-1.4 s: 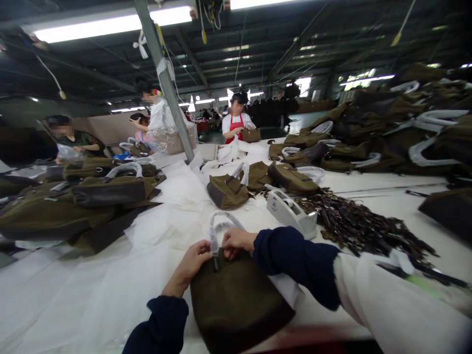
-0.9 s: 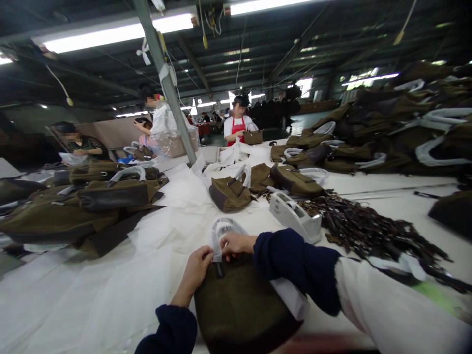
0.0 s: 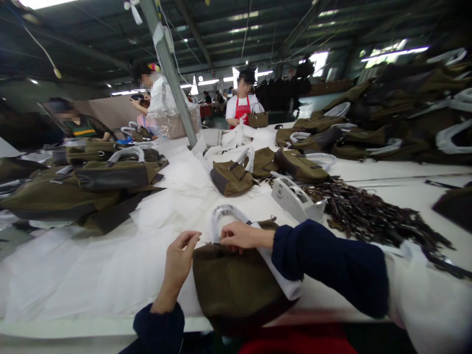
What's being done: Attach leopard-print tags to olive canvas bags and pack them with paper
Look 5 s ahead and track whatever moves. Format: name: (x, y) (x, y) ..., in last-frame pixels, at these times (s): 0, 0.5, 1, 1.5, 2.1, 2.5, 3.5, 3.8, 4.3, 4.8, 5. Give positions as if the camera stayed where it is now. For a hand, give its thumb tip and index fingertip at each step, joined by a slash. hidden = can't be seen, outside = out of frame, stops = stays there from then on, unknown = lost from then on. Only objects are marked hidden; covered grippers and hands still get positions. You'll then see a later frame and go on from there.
brown hang tag: (207, 252) (221, 259) (218, 250) (223, 253) (219, 252) (216, 251) (218, 252) stops
left hand: (199, 236)/(200, 237) (208, 237)/(209, 238) (213, 250)/(215, 255) (222, 253)/(226, 251) (226, 252)/(230, 256) (218, 241)/(218, 244) (222, 243)/(220, 244) (221, 243)/(220, 245) (222, 243)/(220, 245) stops
right hand: (222, 243)/(222, 243) (212, 237)/(216, 241) (215, 227)/(218, 231) (216, 229)/(218, 233) (220, 227)/(218, 231) (218, 236)/(220, 239) (225, 244)/(227, 246) stops

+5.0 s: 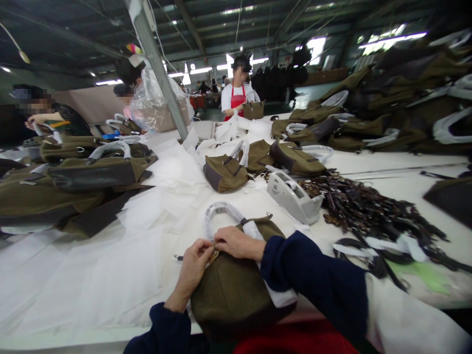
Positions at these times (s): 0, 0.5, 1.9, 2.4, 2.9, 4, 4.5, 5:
olive canvas bag with wrapped handles: (236, 285) (236, 288) (236, 242) (237, 255) (239, 277) (244, 285) (239, 272) (240, 276)
right hand: (216, 248)/(217, 249) (217, 249)/(217, 245) (280, 305)/(273, 285) (338, 239)/(328, 226) (273, 275)/(269, 267) (263, 270)/(251, 252) unknown

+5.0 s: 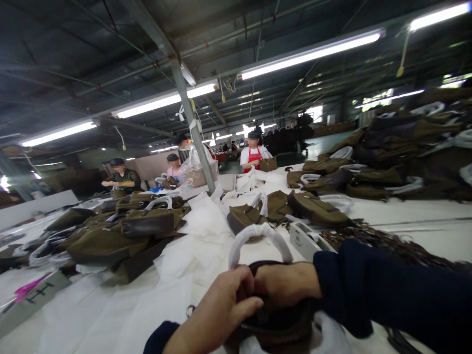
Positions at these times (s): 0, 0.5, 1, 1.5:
olive canvas bag with wrapped handles: (269, 320) (274, 317) (267, 310) (262, 320)
coiled dark shoulder strap: hidden (260, 271) (225, 252) (216, 280)
left hand: (258, 306)/(256, 298) (252, 293)/(249, 276) (226, 265)/(226, 269) (211, 269)/(212, 279)

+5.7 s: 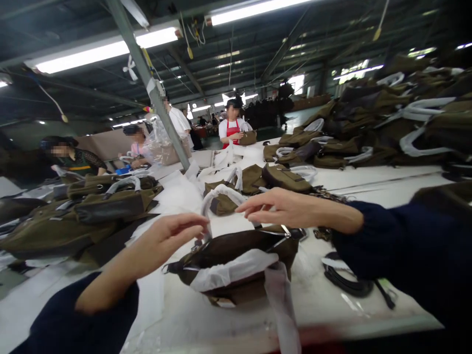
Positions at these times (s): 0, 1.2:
left hand: (201, 232)/(207, 227) outside
right hand: (253, 224)/(239, 218) outside

